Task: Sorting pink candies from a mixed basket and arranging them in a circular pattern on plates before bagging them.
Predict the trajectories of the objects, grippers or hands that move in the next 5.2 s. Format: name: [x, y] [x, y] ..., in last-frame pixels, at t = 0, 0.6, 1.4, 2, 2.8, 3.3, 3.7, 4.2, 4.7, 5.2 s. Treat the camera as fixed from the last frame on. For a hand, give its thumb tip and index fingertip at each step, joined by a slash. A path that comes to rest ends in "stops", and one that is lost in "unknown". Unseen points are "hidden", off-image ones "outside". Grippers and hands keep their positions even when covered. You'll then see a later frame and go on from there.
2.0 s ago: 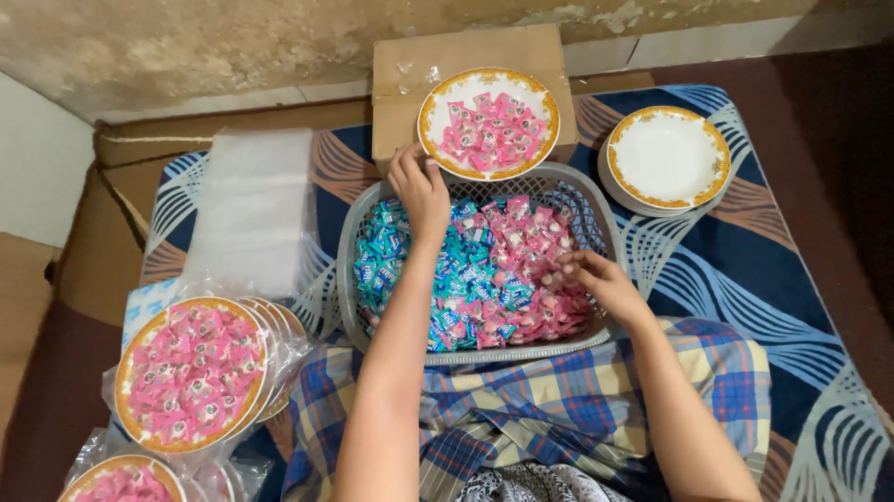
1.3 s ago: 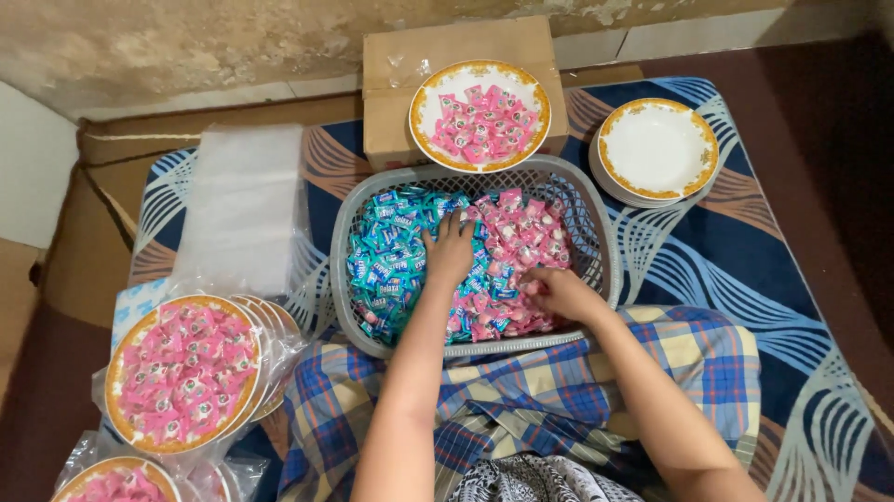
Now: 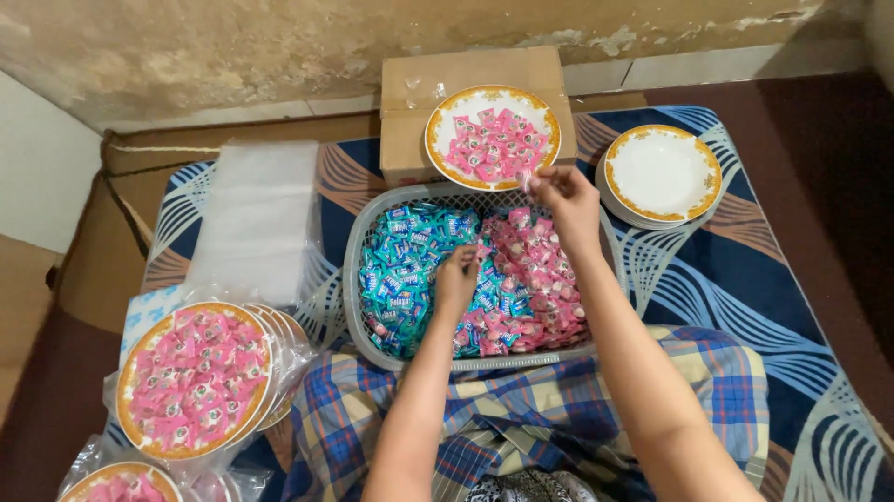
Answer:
pink wrapped candy: [481, 252] [470, 222] hidden hidden hidden hidden hidden hidden hidden hidden
pink wrapped candy: hidden hidden hidden [535, 281] [542, 272] [555, 157] hidden hidden hidden hidden
pink wrapped candy: hidden hidden hidden [482, 265] [472, 258] [462, 253] [458, 230] [437, 154] hidden hidden
pink wrapped candy: hidden hidden hidden hidden hidden hidden hidden hidden [473, 270] [445, 148]
left hand: [475, 262]/[476, 251] [465, 233]/[462, 221] [481, 260]/[477, 242] [486, 273]/[490, 260] [468, 260]/[460, 231] [466, 255]/[464, 242] [445, 237]/[444, 226] [439, 160]/[429, 145] [480, 288]/[476, 266] [451, 160]/[451, 148]
right hand: [529, 182]/[539, 174] [548, 263]/[542, 248] [533, 307]/[530, 268] [547, 298]/[532, 277] [554, 276]/[554, 266] [559, 159]/[566, 133] [568, 206]/[575, 190] [570, 243]/[567, 225] [539, 308]/[533, 276] [540, 312]/[538, 294]

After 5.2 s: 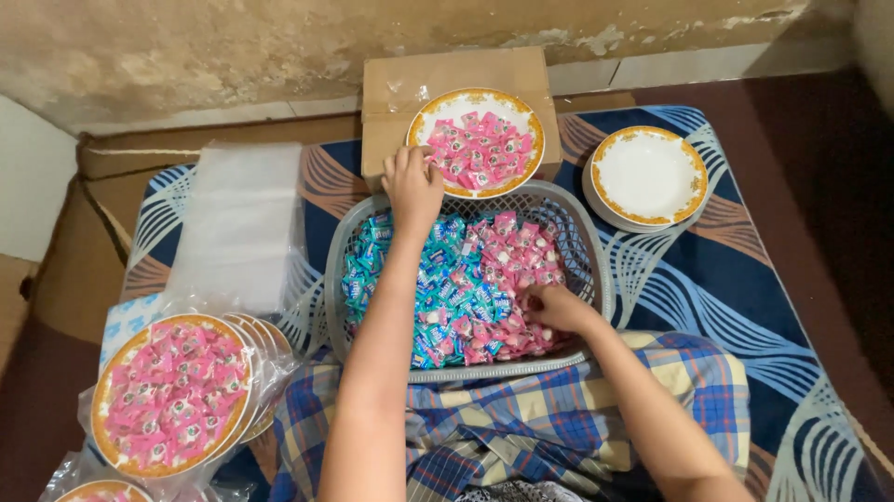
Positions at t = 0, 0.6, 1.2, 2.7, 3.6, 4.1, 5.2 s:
pink wrapped candy: hidden [524, 301] [520, 279] hidden hidden hidden hidden
pink wrapped candy: hidden hidden hidden hidden hidden [523, 306] [524, 274]
left hand: [433, 168]/[433, 156] [448, 145]/[440, 137] [394, 206]/[389, 198] [424, 288]/[428, 284] [429, 256]/[436, 253] [455, 285]/[455, 267] [417, 274]/[420, 269]
right hand: [525, 320]/[524, 302] [525, 318]/[522, 306] [527, 293]/[527, 283] [520, 222]/[520, 210] [525, 305]/[530, 281] [520, 316]/[515, 304] [531, 270]/[523, 265]

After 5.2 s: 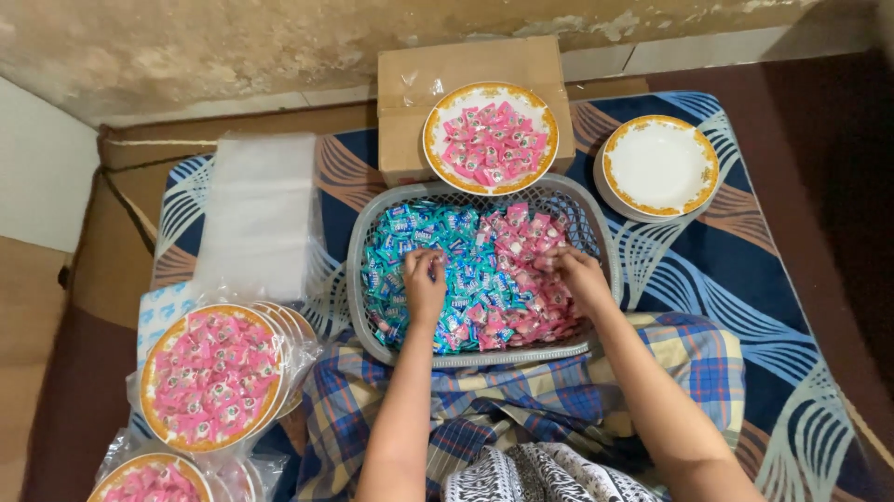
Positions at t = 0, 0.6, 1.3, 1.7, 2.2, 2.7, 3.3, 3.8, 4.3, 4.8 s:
pink wrapped candy: [439, 261] [421, 243] [436, 159] hidden hidden hidden hidden hidden hidden hidden
pink wrapped candy: hidden hidden hidden [482, 315] [460, 271] [457, 270] [462, 269] [479, 240] [438, 143] hidden
pink wrapped candy: hidden hidden hidden hidden [533, 279] [548, 258] [551, 154] hidden hidden hidden
left hand: [439, 261]/[442, 257] [420, 254]/[422, 237] [451, 180]/[435, 156] [486, 336]/[487, 308] [457, 275]/[461, 264] [457, 270]/[459, 264] [457, 274]/[452, 263] [468, 250]/[468, 245] [447, 150]/[435, 135] [511, 322]/[515, 291]
right hand: [551, 258]/[543, 254] [551, 212]/[556, 197] [565, 267]/[563, 255] [539, 307]/[538, 274] [541, 287]/[535, 273] [549, 269]/[546, 251] [553, 160]/[561, 144] [563, 211]/[565, 204] [559, 269]/[557, 252] [538, 301]/[538, 273]

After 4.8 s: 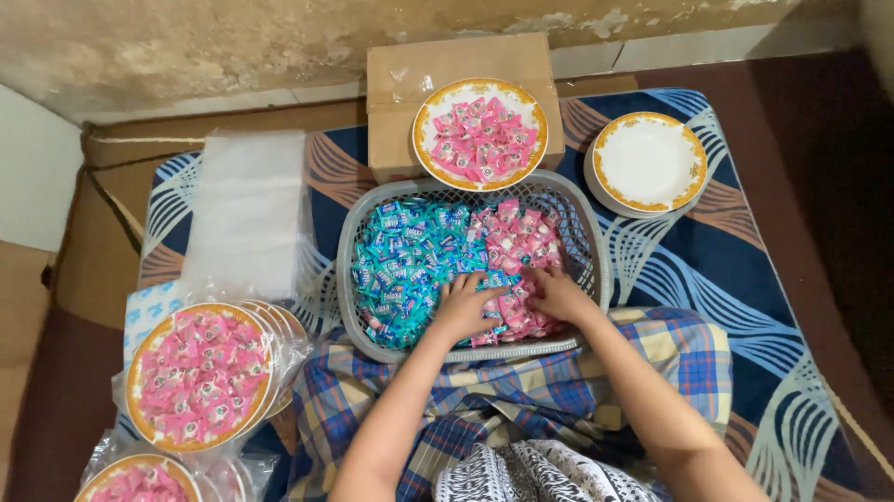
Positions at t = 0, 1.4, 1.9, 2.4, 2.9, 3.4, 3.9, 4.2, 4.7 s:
pink wrapped candy: hidden [536, 263] [507, 161] hidden hidden hidden hidden hidden hidden
pink wrapped candy: hidden [456, 278] [447, 269] [453, 206] [467, 142] hidden hidden hidden hidden
left hand: [500, 323]/[504, 293] [465, 286]/[463, 264] [455, 277]/[444, 263] [448, 218]/[442, 206] [462, 160]/[462, 149] [474, 148]/[473, 126] [467, 152]/[481, 110] [464, 222]/[470, 212] [481, 319]/[483, 315]
right hand: [528, 303]/[527, 275] [529, 282]/[532, 252] [510, 171]/[517, 149] [551, 252]/[549, 236] [550, 270]/[547, 255] [546, 274]/[545, 261] [545, 277]/[545, 262] [535, 300]/[534, 263] [533, 305]/[530, 285]

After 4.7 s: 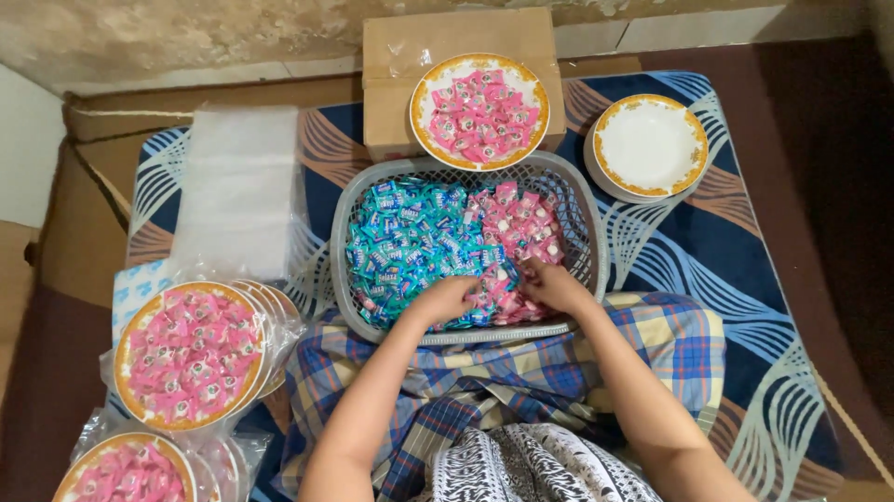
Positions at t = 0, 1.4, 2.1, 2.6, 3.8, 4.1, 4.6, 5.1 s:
pink wrapped candy: [524, 276] [530, 178] hidden hidden hidden hidden hidden hidden
pink wrapped candy: [476, 293] [448, 243] [437, 185] [446, 127] hidden hidden hidden hidden
left hand: [471, 303]/[473, 299] [448, 251]/[447, 241] [440, 194]/[429, 182] [451, 143]/[451, 126] [465, 331]/[483, 307] [453, 326]/[466, 324] [447, 257]/[455, 245] [445, 288]/[449, 283]
right hand: [523, 289]/[521, 269] [541, 180]/[541, 168] [548, 214]/[545, 203] [487, 135]/[488, 114] [528, 312]/[513, 252] [538, 316]/[526, 281] [512, 266]/[512, 227] [531, 247]/[528, 232]

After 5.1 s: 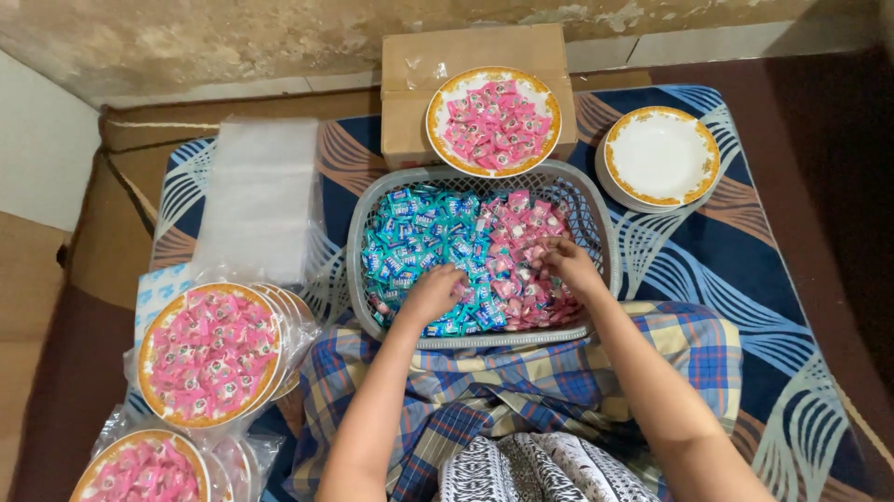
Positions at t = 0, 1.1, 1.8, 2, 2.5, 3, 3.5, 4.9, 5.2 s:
pink wrapped candy: [462, 290] [445, 188] hidden hidden hidden hidden hidden hidden hidden
pink wrapped candy: hidden hidden hidden hidden [530, 264] [531, 251] [554, 182] hidden hidden
pink wrapped candy: hidden hidden hidden hidden [492, 238] [464, 249] [453, 231] hidden hidden
pink wrapped candy: hidden hidden hidden hidden hidden hidden hidden [496, 254] [464, 238]
left hand: [457, 294]/[462, 289] [436, 193]/[433, 190] [431, 188]/[429, 183] [484, 240]/[492, 228] [491, 244]/[494, 232] [466, 256]/[464, 246] [452, 234]/[452, 225] [493, 265]/[499, 244] [463, 248]/[463, 227]
right hand: [542, 255]/[540, 240] [553, 199]/[551, 185] [548, 253]/[545, 238] [535, 270]/[534, 232] [532, 272]/[532, 260] [540, 260]/[539, 239] [568, 190]/[569, 178] [527, 269]/[525, 259] [538, 267]/[526, 228]

